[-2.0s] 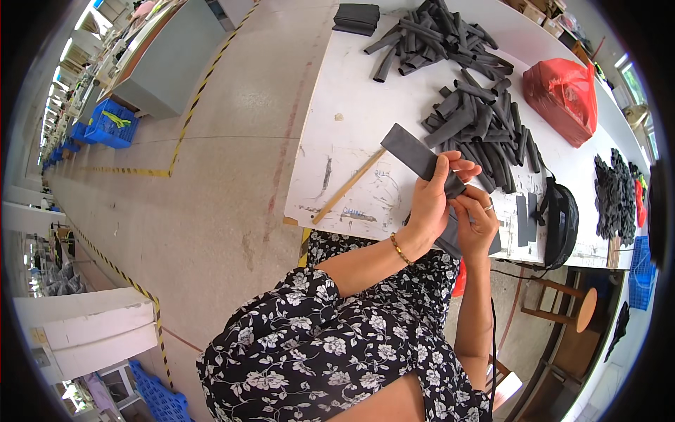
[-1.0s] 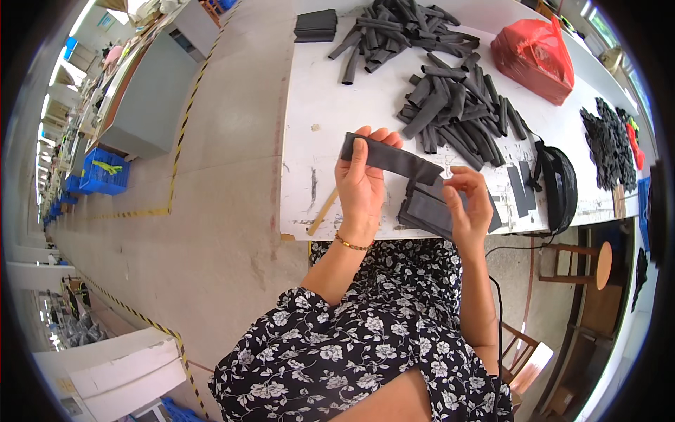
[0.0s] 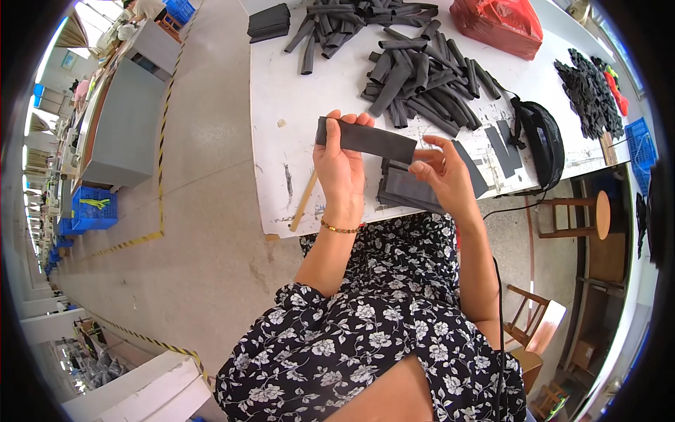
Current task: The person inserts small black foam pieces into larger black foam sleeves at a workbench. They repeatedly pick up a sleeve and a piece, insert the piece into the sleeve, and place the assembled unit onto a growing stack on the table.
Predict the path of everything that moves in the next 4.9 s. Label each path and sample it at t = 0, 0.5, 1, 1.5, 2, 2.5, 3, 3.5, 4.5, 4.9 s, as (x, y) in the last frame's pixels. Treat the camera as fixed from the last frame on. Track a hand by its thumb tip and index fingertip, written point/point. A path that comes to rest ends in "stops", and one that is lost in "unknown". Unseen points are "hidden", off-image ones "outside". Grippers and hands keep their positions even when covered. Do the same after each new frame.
black foam sleeve: (367, 140) (374, 147) (378, 149) (377, 156) (376, 155) (387, 159) (372, 161) (373, 168) (420, 171) (420, 171)
left hand: (332, 120)/(342, 113) (340, 119)/(346, 116) (325, 122)/(345, 111) (345, 125)/(363, 124) (351, 124)/(369, 122) (361, 123)/(381, 123) (337, 124)/(352, 122) (330, 126)/(342, 123) (383, 90)/(377, 86) (378, 90)/(376, 93)
right hand: (416, 157)/(422, 142) (409, 154)/(409, 148) (412, 157)/(410, 154) (381, 149)/(387, 148) (388, 146)/(389, 143) (403, 156)/(402, 160) (392, 165)/(392, 166) (400, 177)/(399, 185) (470, 167)/(479, 159) (462, 177)/(464, 172)

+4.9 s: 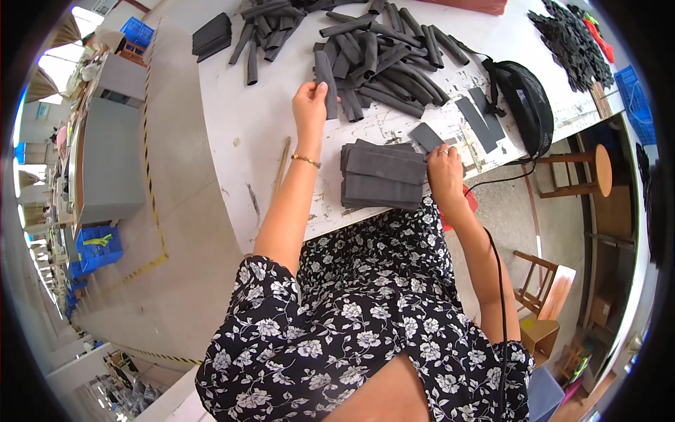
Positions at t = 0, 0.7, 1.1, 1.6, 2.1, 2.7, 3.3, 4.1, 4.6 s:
black foam sleeve: (326, 84) (335, 118) (334, 118) (340, 118) (331, 121) (304, 129) (291, 139) (310, 148) (311, 146)
flat black foam insert: (432, 142) (409, 142) (400, 159) (391, 145) (414, 145) (365, 167) (354, 162) hidden hidden
left hand: (326, 84)/(326, 87) (335, 113)/(340, 114) (341, 119)/(353, 116) (349, 123)/(356, 119) (358, 132)/(355, 114) (343, 126)/(364, 124) (331, 133)/(350, 128) (314, 132)/(338, 122) (319, 131)/(341, 121)
right hand: (438, 159)/(440, 153) (404, 163)/(419, 156) (407, 173)/(403, 143) (407, 155)/(397, 136) (410, 149)/(394, 129) (367, 176)/(365, 158) (364, 173)/(360, 156) (374, 163)/(372, 157) (375, 160)/(372, 156)

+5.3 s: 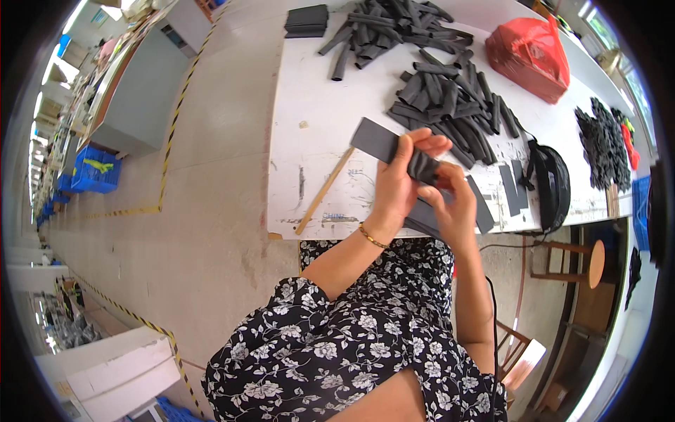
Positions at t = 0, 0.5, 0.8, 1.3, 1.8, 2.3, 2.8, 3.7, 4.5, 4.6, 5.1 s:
black foam sleeve: (394, 149) (396, 149) (415, 161) (429, 169) (424, 170) (431, 193) stops
black foam sleeve: hidden hidden hidden hidden hidden hidden (409, 137) (390, 128) (405, 143) (403, 143) (410, 144)
flat black foam insert: (481, 206) (481, 206) (481, 206) (481, 206) (481, 206) (481, 206) (480, 192) (478, 197) (489, 199) stops
left hand: (401, 134)/(424, 131) (397, 133)/(427, 132) (372, 137)/(386, 130) (414, 168)/(424, 174) (420, 176)/(422, 178) (396, 180)/(392, 177) (416, 131)/(404, 132) (391, 131)/(397, 130) (412, 151)/(415, 142) (414, 153)/(415, 140) (414, 152)/(424, 141)
right hand: (429, 181)/(437, 176) (443, 165)/(442, 165) (450, 185)/(461, 184) (449, 199)/(452, 189) (455, 196)/(449, 191) (462, 217)/(467, 213) (466, 210)/(473, 205) (451, 196)/(466, 183) (460, 189)/(458, 168) (461, 189)/(459, 167) (469, 194)/(459, 171)

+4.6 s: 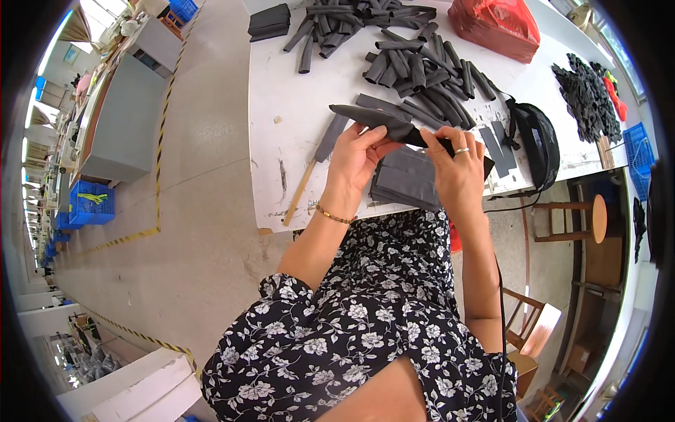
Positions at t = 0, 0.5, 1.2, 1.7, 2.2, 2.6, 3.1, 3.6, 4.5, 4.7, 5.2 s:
black foam sleeve: (370, 119) (377, 119) (359, 123) (348, 127) (352, 129) (372, 130) (368, 134) (369, 135) (375, 140) (378, 145) (384, 146)
flat black foam insert: (445, 146) (447, 147) (431, 147) (400, 157) (393, 150) hidden hidden hidden hidden hidden hidden
left hand: (382, 126)/(382, 114) (382, 125)/(391, 114) (392, 135)/(378, 106) (388, 125)/(406, 126) (382, 124)/(404, 121) (369, 110)/(389, 102) (370, 120)/(392, 114) (371, 122)/(392, 114) (338, 126)/(344, 121) (342, 135)/(350, 127) (330, 129)/(347, 128)
right hand: (436, 154)/(427, 131) (444, 157)/(428, 135) (420, 157)/(420, 129) (404, 169)/(410, 150) (405, 168)/(410, 153) (423, 160)/(426, 155) (416, 160)/(418, 157) (414, 159)/(416, 157) (425, 167)/(420, 159) (426, 167)/(429, 161) (430, 150)/(437, 151)

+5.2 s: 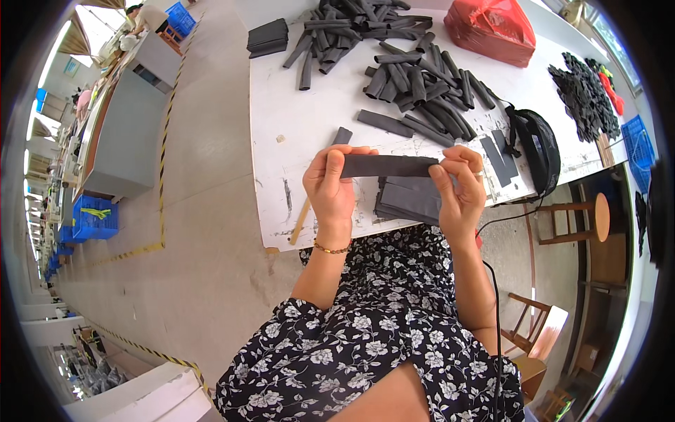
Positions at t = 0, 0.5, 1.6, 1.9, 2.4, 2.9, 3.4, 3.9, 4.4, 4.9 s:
black foam sleeve: (388, 166) (393, 164) (401, 159) (415, 164) (409, 186) stops
black foam sleeve: (340, 141) (340, 141) (340, 141) (340, 141) (338, 148) (356, 127) (366, 144) (372, 144) (378, 150) (340, 137)
flat black foam insert: (460, 186) (460, 186) (460, 186) (460, 186) (460, 186) (457, 172) (459, 167) (434, 182) (446, 183) (399, 181)
left hand: (335, 152)/(351, 150) (342, 143)/(355, 138) (367, 149)/(370, 153) (365, 151)/(370, 154) (342, 151)/(327, 148) (349, 132)/(349, 131) (365, 143)/(370, 142) (375, 141)/(380, 142) (384, 146)/(382, 141) (388, 143)/(405, 149)
right hand: (433, 168)/(439, 168) (428, 154)/(425, 155) (450, 170)/(442, 159) (455, 174)/(451, 172) (467, 180)/(474, 175) (459, 189)/(460, 186) (449, 177)/(462, 163) (416, 189)/(417, 171) (421, 179)/(421, 160) (409, 193)/(418, 170)

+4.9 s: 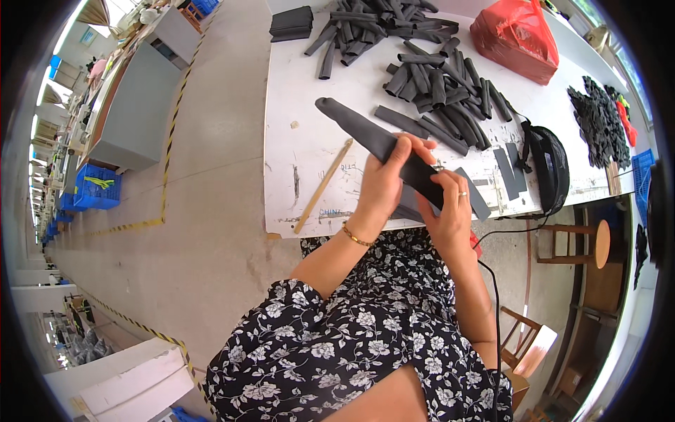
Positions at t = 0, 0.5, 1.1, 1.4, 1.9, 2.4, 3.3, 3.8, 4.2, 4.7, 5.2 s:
black foam sleeve: (361, 128) (361, 136) (366, 144) (384, 150) (374, 149) (385, 149) (409, 157) (413, 165) (359, 140) (398, 161) (401, 147)
left hand: (406, 140)/(423, 148) (398, 138)/(414, 138) (401, 141)/(422, 139) (382, 126)/(398, 117) (384, 134)/(405, 127) (362, 126)/(373, 119) (355, 140)/(368, 134) (363, 142)/(374, 137) (327, 133)/(335, 129) (349, 132)/(359, 130) (385, 141)/(389, 142)
right hand: (420, 193)/(433, 171) (414, 188)/(420, 170) (417, 185)/(421, 172) (431, 184)/(433, 175) (426, 181)/(426, 175) (433, 180)/(432, 171) (454, 168)/(457, 169) (450, 162)/(447, 162) (462, 178)/(464, 162) (442, 166)/(440, 163) (424, 201)/(417, 189)

